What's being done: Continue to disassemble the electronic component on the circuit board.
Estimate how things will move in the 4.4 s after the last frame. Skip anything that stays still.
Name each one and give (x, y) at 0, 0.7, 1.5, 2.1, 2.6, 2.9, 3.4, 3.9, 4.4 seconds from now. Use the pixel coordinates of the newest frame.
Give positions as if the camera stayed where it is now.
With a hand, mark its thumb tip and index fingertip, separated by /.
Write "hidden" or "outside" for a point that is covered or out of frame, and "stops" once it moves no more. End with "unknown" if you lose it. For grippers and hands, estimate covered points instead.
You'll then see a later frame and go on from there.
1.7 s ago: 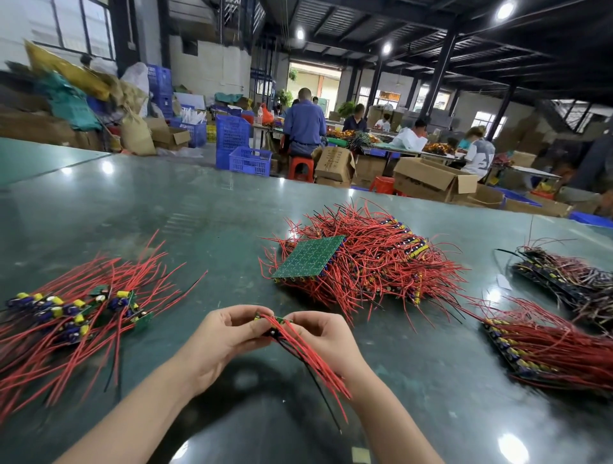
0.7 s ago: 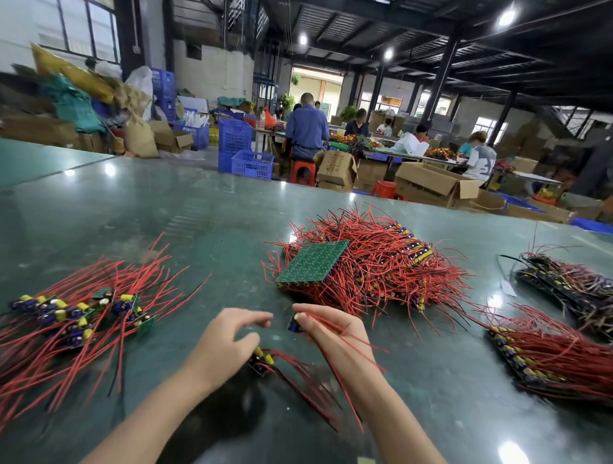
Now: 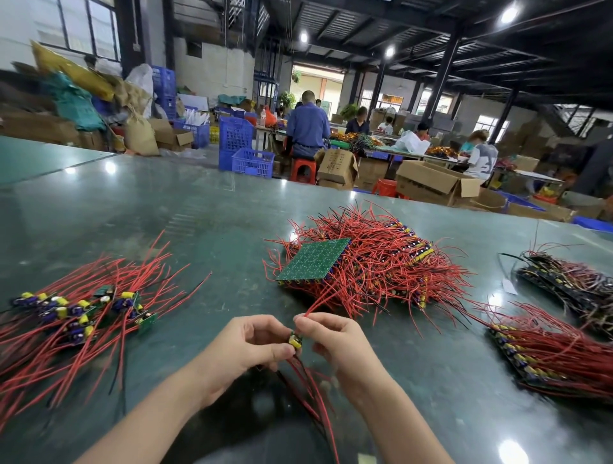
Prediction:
small circuit module with red and black wires: (295, 342) (291, 350) (277, 313) (278, 324) (302, 322) (296, 331) (302, 334) (300, 333) (306, 337)
left hand: (296, 355)/(296, 344) (289, 364)/(289, 354) (280, 322)/(276, 314) (294, 343)/(288, 320) (285, 333)/(283, 289) (301, 344)/(301, 336) (300, 345)/(307, 336) (302, 337)/(305, 333) (308, 341)/(309, 343)
right hand: (290, 320)/(290, 325) (316, 319)/(314, 326) (333, 300)/(327, 292) (289, 316)/(284, 316) (303, 308)/(303, 308) (294, 321)/(295, 322) (306, 309)/(306, 313) (302, 307)/(301, 311) (310, 304)/(311, 312)

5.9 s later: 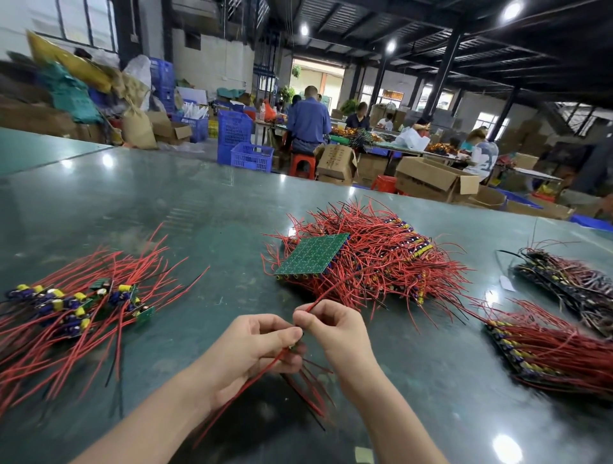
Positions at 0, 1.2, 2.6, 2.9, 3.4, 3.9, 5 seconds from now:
small circuit module with red and black wires: (295, 339) (289, 339) (150, 291) stops
small circuit module with red and black wires: hidden hidden (286, 319) (290, 334) (287, 333) (314, 316) (291, 325)
small circuit module with red and black wires: hidden hidden (275, 316) (279, 330) (279, 325) (270, 318) (279, 376)
left hand: (302, 339)/(302, 341) (296, 339)/(292, 343) (279, 328)/(282, 321) (284, 345)/(285, 330) (287, 333)/(288, 326) (282, 322)/(280, 320) (291, 340)/(297, 329)
right hand: (291, 316)/(296, 325) (377, 282)/(363, 285) (289, 328)/(289, 314) (288, 356)/(291, 340) (280, 337)/(289, 346) (310, 321)/(311, 303) (289, 320)/(293, 316)

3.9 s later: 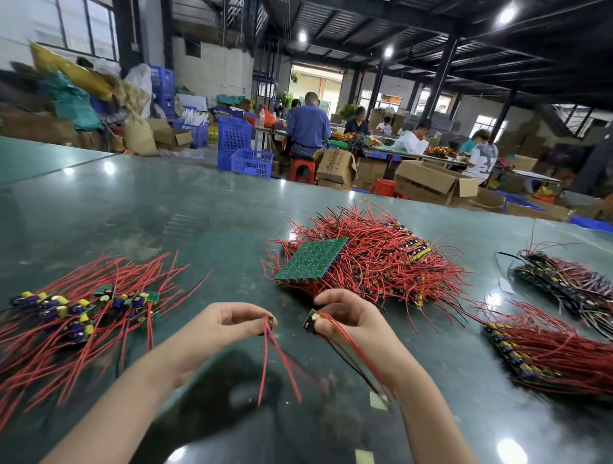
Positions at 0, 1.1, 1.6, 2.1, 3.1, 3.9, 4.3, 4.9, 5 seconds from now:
small circuit module with red and black wires: (312, 320) (290, 330) (290, 332) (286, 329) (288, 342) (290, 323) (302, 324) (298, 332) (300, 331)
small circuit module with red and black wires: (269, 322) (279, 380) stops
left hand: (281, 327)/(280, 324) (290, 344)/(297, 333) (302, 343)/(297, 336) (290, 328)/(293, 329) (291, 342)/(294, 341) (288, 327)/(278, 328) (284, 320)/(289, 316) (299, 337)/(307, 337) (299, 334)/(308, 334)
right hand: (309, 325)/(310, 307) (288, 324)/(292, 321) (294, 315)/(300, 330) (308, 314)/(309, 318) (349, 289)/(341, 299) (293, 311)/(289, 303) (299, 310)/(297, 309) (295, 317)/(296, 319) (300, 312)/(300, 315)

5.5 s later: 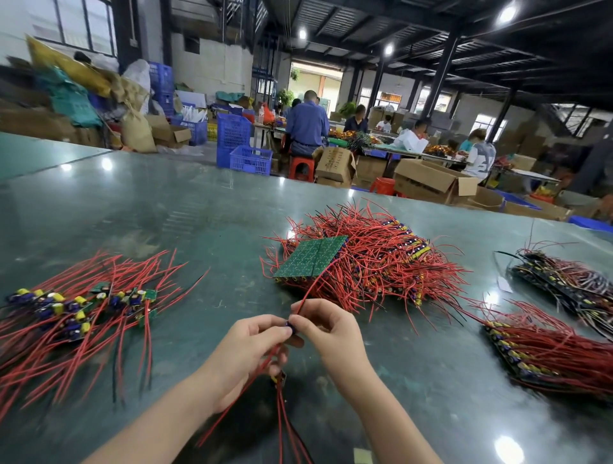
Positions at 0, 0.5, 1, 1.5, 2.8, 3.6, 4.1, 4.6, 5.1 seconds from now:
small circuit module with red and black wires: (290, 330) (300, 337) (301, 342) (303, 345) (169, 307) stops
small circuit module with red and black wires: (279, 380) hidden hidden hidden (281, 327) (289, 341) (286, 315) (284, 321) (290, 330)
left hand: (292, 331)/(300, 332) (304, 338)/(306, 345) (306, 348)/(306, 352) (305, 351)/(307, 355) (282, 327)/(288, 325) (289, 348)/(293, 340) (283, 326)/(288, 316) (294, 334)/(275, 326) (294, 341)/(296, 334)
right hand: (289, 318)/(291, 315) (303, 310)/(306, 312) (348, 294)/(352, 292) (372, 283)/(368, 286) (285, 324)/(278, 314) (311, 310)/(308, 320) (366, 278)/(348, 281) (288, 309)/(286, 311) (288, 319)/(284, 311)

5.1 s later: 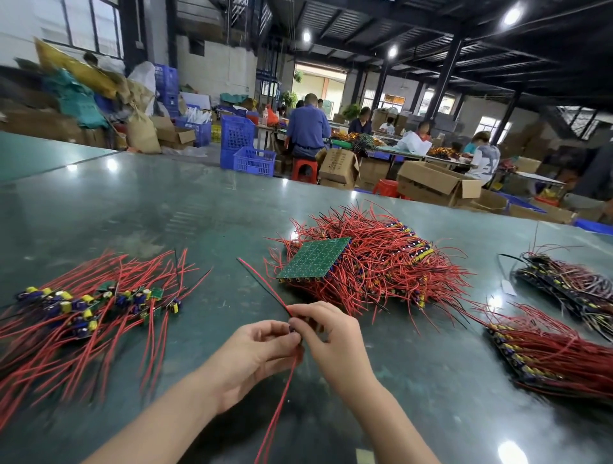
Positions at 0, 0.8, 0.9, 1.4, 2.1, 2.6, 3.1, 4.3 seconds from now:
small circuit module with red and black wires: (294, 330) (297, 337) (298, 338) (301, 343) (287, 352) (299, 343) (300, 333) (281, 319)
left hand: (298, 342)/(300, 334) (297, 351)/(306, 346) (300, 351)/(310, 344) (303, 353)/(307, 340) (284, 335)/(289, 338) (302, 350)/(298, 349) (305, 343)/(296, 341) (282, 322)/(280, 325)
right hand: (292, 319)/(288, 312) (295, 318)/(288, 315) (297, 314)/(292, 312) (306, 306)/(299, 305) (298, 313)/(296, 317) (301, 310)/(298, 313) (295, 318)/(302, 318) (363, 279)/(339, 283)

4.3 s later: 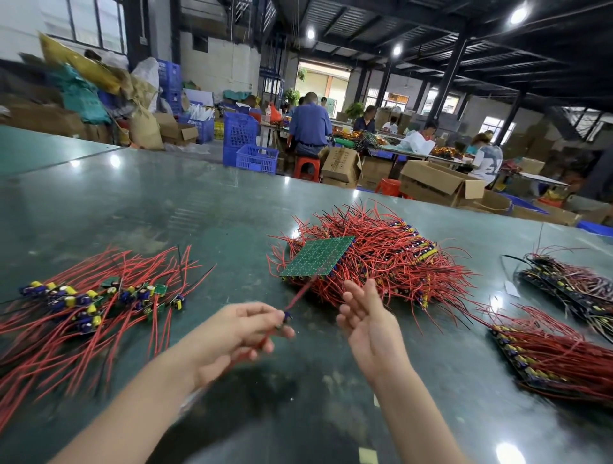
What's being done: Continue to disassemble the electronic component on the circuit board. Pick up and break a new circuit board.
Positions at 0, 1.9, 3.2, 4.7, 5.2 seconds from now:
green circuit board panel with red wires: (318, 256) (324, 252) (317, 284) (294, 317) (294, 317)
left hand: (286, 320)/(284, 323) (306, 252)/(300, 269) (304, 304)/(304, 271) (285, 322)/(272, 303) (284, 323)/(273, 302)
right hand: (367, 279)/(343, 283) (330, 302)/(312, 311) (344, 288)/(340, 277) (301, 319)/(325, 297) (300, 320)/(325, 301)

